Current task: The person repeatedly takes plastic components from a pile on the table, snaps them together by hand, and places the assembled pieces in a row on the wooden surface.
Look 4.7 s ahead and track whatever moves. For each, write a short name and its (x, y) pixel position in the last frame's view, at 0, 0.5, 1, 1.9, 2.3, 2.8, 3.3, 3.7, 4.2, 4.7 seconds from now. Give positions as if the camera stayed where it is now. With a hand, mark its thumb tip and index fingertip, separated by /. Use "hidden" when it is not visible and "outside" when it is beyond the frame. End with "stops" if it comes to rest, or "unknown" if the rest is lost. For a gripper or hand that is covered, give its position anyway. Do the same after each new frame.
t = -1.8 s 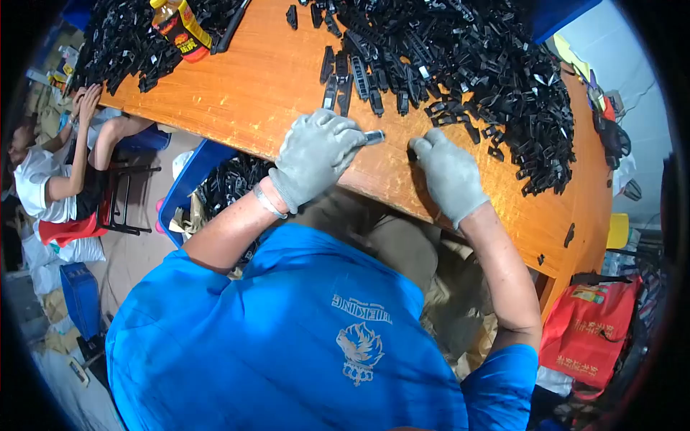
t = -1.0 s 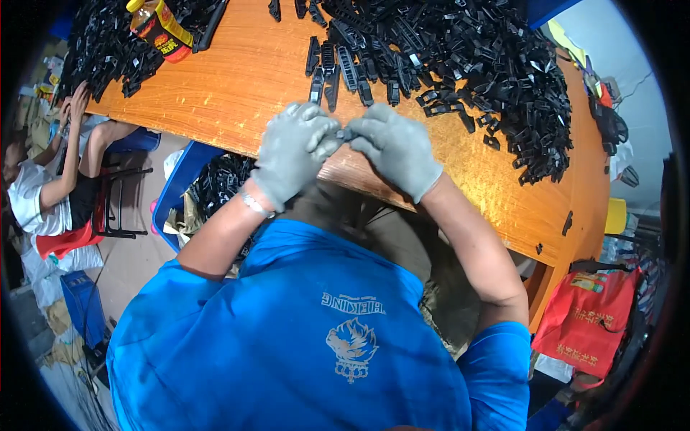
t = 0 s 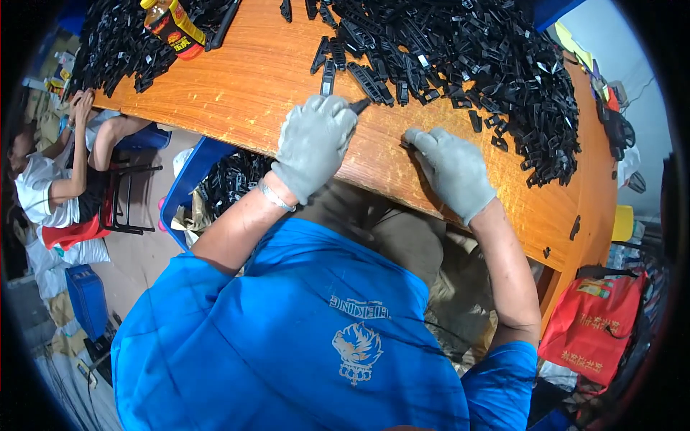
long black plastic clip body: (355, 109) (370, 143) (358, 145) hidden hidden hidden hidden hidden hidden hidden
small black plastic clip lever: (408, 144) (404, 139) (382, 141) hidden hidden hidden hidden hidden hidden hidden
long black plastic clip body: (364, 82) (364, 82) (364, 82) (376, 85) (375, 95) (379, 127) (374, 130) hidden hidden hidden
small black plastic clip lever: hidden hidden hidden (429, 96) (427, 121) (414, 131) (386, 131) hidden hidden hidden
long black plastic clip body: (381, 88) (381, 88) (381, 88) (381, 88) (381, 88) (381, 88) (381, 88) (381, 88) (389, 110) (392, 118)
small black plastic clip lever: hidden hidden hidden hidden hidden hidden hidden hidden (442, 119) (428, 137)
left hand: (348, 129)/(348, 124) (356, 174)/(365, 168) (353, 153)/(350, 140) (356, 105)/(369, 86) (368, 106)/(363, 94) (364, 132)/(362, 121) (370, 137)/(369, 127) (281, 135)/(289, 119) (382, 115)/(378, 105) (379, 135)/(393, 128)
right hand: (416, 152)/(409, 138) (413, 150)/(412, 141) (385, 151)/(382, 136) (438, 100)/(430, 88) (429, 124)/(427, 122) (426, 145)/(421, 128) (389, 140)/(389, 127) (466, 120)/(466, 110) (443, 125)/(444, 115) (438, 144)/(433, 135)

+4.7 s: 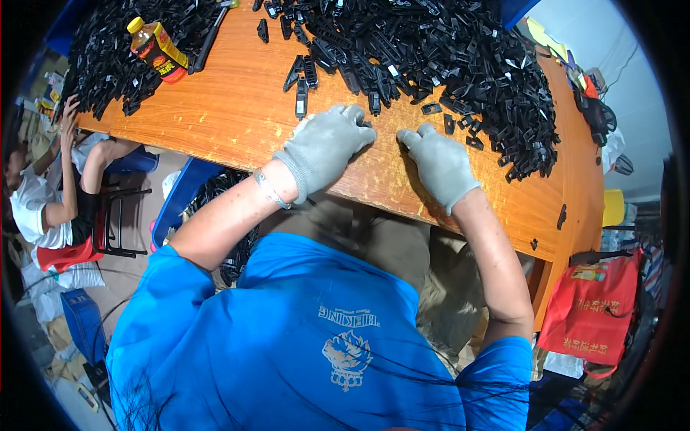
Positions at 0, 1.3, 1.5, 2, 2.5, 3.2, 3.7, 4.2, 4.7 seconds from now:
long black plastic clip body: (302, 98) (302, 98) (300, 98) (347, 140) (341, 140) hidden hidden hidden hidden
small black plastic clip lever: hidden (431, 110) (432, 110) (371, 141) (362, 141) hidden hidden hidden hidden
long black plastic clip body: hidden hidden hidden hidden hidden (372, 99) (375, 104) (375, 124) (375, 137)
small black plastic clip lever: hidden hidden hidden hidden hidden (446, 119) (433, 127) (422, 137) (402, 148)
left hand: (354, 144)/(368, 137) (258, 141)/(261, 127) (308, 113)/(303, 96) (340, 149)/(338, 137) (335, 149)/(331, 140) (257, 160)/(264, 145) (366, 104)/(375, 95) (368, 130)/(373, 117) (372, 141)/(371, 128)
right hand: (413, 148)/(407, 141) (439, 119)/(434, 111) (440, 113)/(435, 108) (373, 150)/(370, 134) (364, 148)/(364, 139) (390, 150)/(388, 136) (438, 135)/(434, 124) (423, 146)/(423, 133) (406, 158)/(405, 147)

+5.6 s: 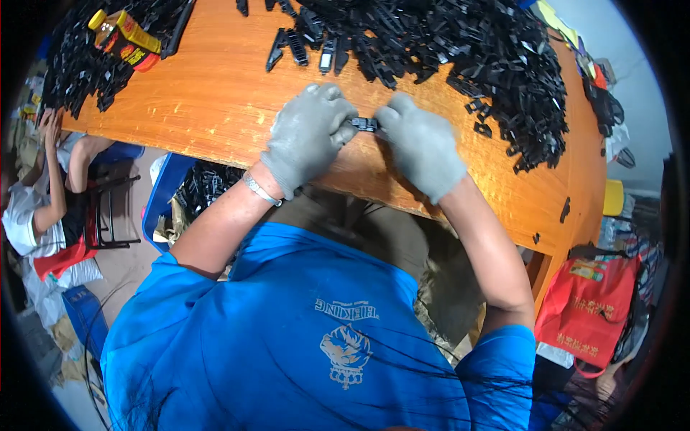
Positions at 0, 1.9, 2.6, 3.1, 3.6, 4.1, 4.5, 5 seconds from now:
long black plastic clip body: (327, 57) (322, 61) (349, 119) (355, 130) (263, 161) hidden hidden hidden
small black plastic clip lever: hidden (470, 112) (412, 135) (376, 129) (281, 159) hidden hidden hidden
long black plastic clip body: hidden hidden (340, 61) (340, 61) (340, 61) (344, 67) (339, 76) (361, 124)
small black plastic clip lever: hidden hidden hidden hidden hidden (460, 111) (410, 142) (399, 137)
left hand: (351, 128)/(349, 120) (313, 80)/(311, 59) (331, 119)/(333, 109) (344, 136)/(340, 127) (250, 162)/(254, 143) (341, 73)/(342, 58) (337, 96)/(326, 83) (344, 130)/(342, 116)
right hand: (387, 129)/(389, 129) (470, 132)/(467, 117) (424, 145)/(424, 140) (377, 140)/(376, 127) (411, 135)/(409, 124) (461, 114)/(458, 107) (413, 148)/(410, 144) (400, 145)/(402, 137)

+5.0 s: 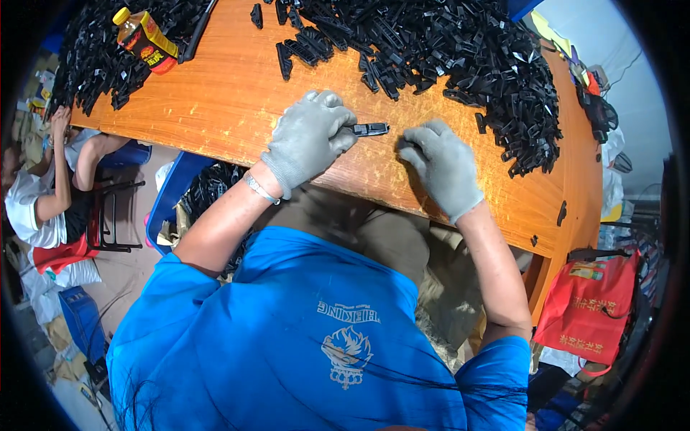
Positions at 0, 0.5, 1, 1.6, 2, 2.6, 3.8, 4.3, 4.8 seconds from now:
long black plastic clip body: (369, 129) (368, 129) (279, 158) hidden hidden hidden hidden hidden hidden
small black plastic clip lever: (403, 143) (381, 129) (292, 160) hidden hidden hidden hidden hidden hidden
long black plastic clip body: hidden hidden hidden hidden (374, 120) (355, 109) hidden hidden hidden
small black plastic clip lever: hidden hidden hidden (458, 123) (410, 152) (376, 110) hidden hidden hidden
long black plastic clip body: hidden hidden hidden hidden hidden hidden (391, 87) (381, 103) (378, 130)
small black plastic clip lever: hidden hidden hidden hidden hidden hidden (424, 89) (428, 113) (423, 132)
left hand: (352, 136)/(351, 123) (357, 136)/(356, 126) (262, 156)/(270, 146) (362, 80)/(373, 66) (368, 118)/(370, 111) (344, 116)/(341, 105) (382, 88)/(392, 71) (380, 112)/(381, 93) (366, 120)/(373, 113)
right hand: (403, 151)/(406, 144) (385, 134)/(384, 124) (416, 143)/(418, 133) (449, 127)/(452, 111) (408, 158)/(410, 150) (380, 120)/(380, 108) (425, 95)/(424, 82) (426, 119)/(430, 108) (423, 140)/(421, 129)

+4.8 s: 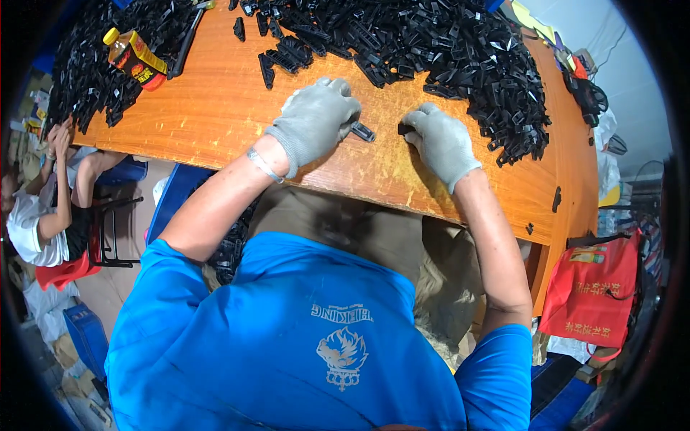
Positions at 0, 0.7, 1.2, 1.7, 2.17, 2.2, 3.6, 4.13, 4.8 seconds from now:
long black plastic clip body: (360, 130) (347, 121) hidden hidden hidden hidden hidden hidden hidden
small black plastic clip lever: (405, 128) (357, 122) hidden hidden hidden hidden hidden hidden hidden
long black plastic clip body: (370, 71) (370, 71) (370, 71) (375, 71) (361, 111) (361, 113) (371, 134) (364, 138) hidden
small black plastic clip lever: hidden hidden (437, 92) (427, 102) (396, 123) (397, 126) (399, 135) (374, 139) hidden
left hand: (347, 122)/(354, 114) (345, 128)/(339, 121) (255, 134)/(261, 114) (370, 88)/(362, 76) (361, 104)/(369, 93) (359, 106)/(368, 97) (354, 139)/(352, 131) (354, 143)/(352, 135) (203, 195)/(205, 181)
right hand: (406, 136)/(403, 125) (354, 130)/(356, 123) (443, 109)/(442, 100) (431, 106)/(430, 97) (401, 133)/(399, 115) (401, 134)/(398, 117) (398, 145)/(397, 138) (373, 144)/(373, 137) (449, 141)/(450, 131)

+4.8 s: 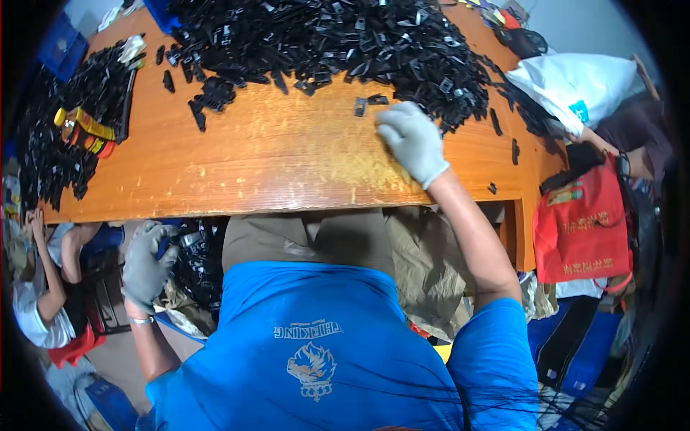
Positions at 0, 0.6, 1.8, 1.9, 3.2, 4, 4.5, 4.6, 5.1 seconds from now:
long black plastic clip body: hidden (199, 113) (257, 144) (256, 143) (236, 174) (228, 172) (229, 175) (229, 173) (236, 178)
small black plastic clip lever: hidden (352, 107) (330, 153) (330, 152) (249, 173) (238, 171) (240, 173) (240, 173) (248, 176)
crumpled brown paper sack: (428, 269) (428, 269) (428, 269) (428, 269) (428, 269) (428, 269) (424, 261) (422, 257) (415, 263)
left hand: (171, 247)/(169, 233) (200, 130)/(204, 108) (248, 163)/(246, 153) (249, 162)/(245, 150) (215, 176)/(218, 162) (207, 164)/(211, 158) (209, 164)/(211, 161) (209, 162)/(212, 159) (215, 170)/(217, 162)
right hand: (378, 131)/(377, 121) (358, 110)/(352, 100) (334, 160)/(333, 152) (335, 160)/(334, 152) (380, 114)/(377, 102) (497, 192)/(499, 184) (451, 223)/(451, 211) (399, 253)/(396, 238) (387, 228)/(376, 217)

